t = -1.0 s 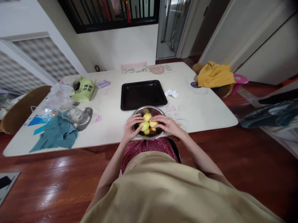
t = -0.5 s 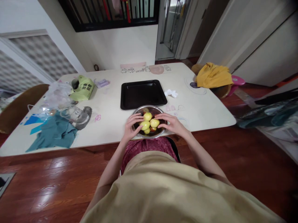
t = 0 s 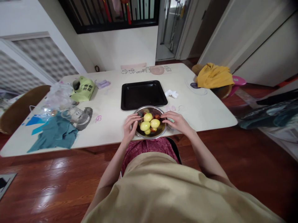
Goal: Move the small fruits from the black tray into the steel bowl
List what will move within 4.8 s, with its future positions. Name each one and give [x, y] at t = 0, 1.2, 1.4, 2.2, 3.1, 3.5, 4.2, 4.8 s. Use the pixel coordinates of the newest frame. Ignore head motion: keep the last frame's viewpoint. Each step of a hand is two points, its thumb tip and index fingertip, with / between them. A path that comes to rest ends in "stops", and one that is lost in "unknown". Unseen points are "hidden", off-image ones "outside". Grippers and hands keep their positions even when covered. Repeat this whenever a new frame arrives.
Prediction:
steel bowl: [150, 123] [150, 122] [150, 122] [144, 92] [140, 91] [142, 91] [148, 87] [156, 89]
large round yellow fruit: [148, 117] [148, 117] [148, 117] [141, 91] [138, 92] [138, 92] [129, 92] [129, 92]
large oval yellow fruit: [155, 123] [155, 123] [155, 123] [148, 95] [140, 99] [139, 99] hidden hidden
left hand: [137, 121]/[141, 120] [137, 122]/[141, 120] [139, 125]/[141, 118] [147, 100]/[140, 90] [144, 100]/[136, 91] [143, 101]/[135, 91] [143, 103]/[137, 93] [143, 104]/[139, 95]

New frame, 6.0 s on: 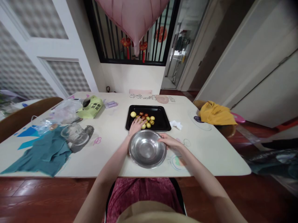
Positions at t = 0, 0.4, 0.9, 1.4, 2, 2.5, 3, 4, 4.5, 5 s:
steel bowl: [147, 149] [151, 143] stops
small yellow-brown fruit: [152, 123] [152, 123] [152, 122] [151, 122] [149, 134] [149, 132] [153, 143] stops
small yellow fruit: [153, 118] [153, 118] [153, 118] [153, 118] [153, 118] [153, 118] [153, 118] [149, 139] [148, 140] [147, 137]
left hand: [143, 127]/[148, 120] [143, 127]/[147, 119] [147, 130]/[149, 123] [144, 129]/[146, 121] [139, 127]/[145, 122] [139, 130]/[146, 131] [139, 129]/[146, 131] [139, 129]/[145, 132] [137, 128]/[145, 129] [134, 117]/[139, 115]
right hand: [156, 142]/[155, 141] [158, 122]/[157, 127] [152, 125]/[150, 121] [151, 127]/[147, 123] [151, 138]/[146, 137] [151, 137]/[147, 134] [156, 120]/[152, 115] [151, 140]/[146, 139] [151, 141]/[147, 139] [161, 131]/[158, 133]

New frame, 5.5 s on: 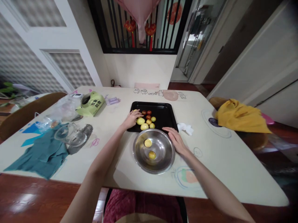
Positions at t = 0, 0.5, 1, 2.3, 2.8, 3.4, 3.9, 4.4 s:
small mottled red-yellow fruit: [138, 116] [136, 116] [135, 116] [150, 128] [158, 144] [157, 150] [156, 153] [156, 153]
left hand: [134, 120]/[143, 117] [135, 120]/[143, 119] [135, 122]/[142, 119] [149, 130]/[154, 124] [161, 149]/[164, 135] [156, 150]/[164, 139] [149, 133]/[151, 131] [150, 135]/[152, 134]
right hand: [168, 133]/[162, 131] [168, 131]/[161, 134] [166, 132]/[162, 135] [165, 140]/[160, 139] [159, 149]/[155, 143] [157, 153]/[157, 152] [162, 139]/[159, 135] [164, 132]/[160, 132]

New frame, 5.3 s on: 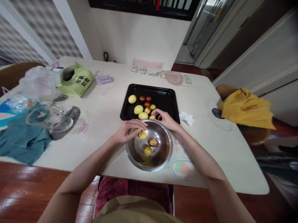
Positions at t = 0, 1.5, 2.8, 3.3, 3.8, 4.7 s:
small yellow-green fruit: [152, 118] [150, 136] stops
small green fruit: [153, 107] [153, 107] [155, 114] [151, 130] [146, 145] [146, 144]
right hand: [151, 120]/[152, 116] [154, 123]/[150, 121] [157, 116]/[152, 113] [152, 132]/[147, 131] [149, 144]/[142, 151] [151, 142]/[145, 150]

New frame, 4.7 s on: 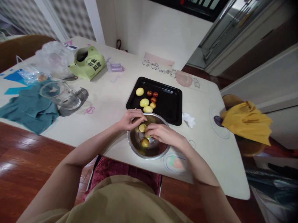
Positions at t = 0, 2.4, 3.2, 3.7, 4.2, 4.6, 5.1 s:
small mottled orange fruit: [153, 105] [151, 120] [151, 124] [157, 130] [155, 132] stops
left hand: [145, 120]/[147, 123] [152, 127]/[155, 118] [151, 130]/[154, 123] [150, 125]/[152, 126] stops

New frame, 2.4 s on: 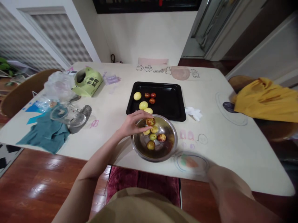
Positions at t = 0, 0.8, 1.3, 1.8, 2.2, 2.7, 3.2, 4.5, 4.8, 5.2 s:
small mottled orange fruit: [150, 122] [151, 126] [160, 130] [160, 133] stops
small dark red fruit: [152, 101] [152, 101] [152, 101] [152, 101] [152, 101] [152, 101] [155, 107] [145, 140] stops
left hand: [153, 128]/[154, 120] [152, 131]/[153, 124] [150, 127]/[153, 127] [150, 126]/[153, 127] [151, 125]/[152, 126] [150, 126]/[153, 127] [150, 126]/[153, 127] [144, 118]/[146, 120] [144, 119]/[146, 120] [142, 114]/[145, 114]

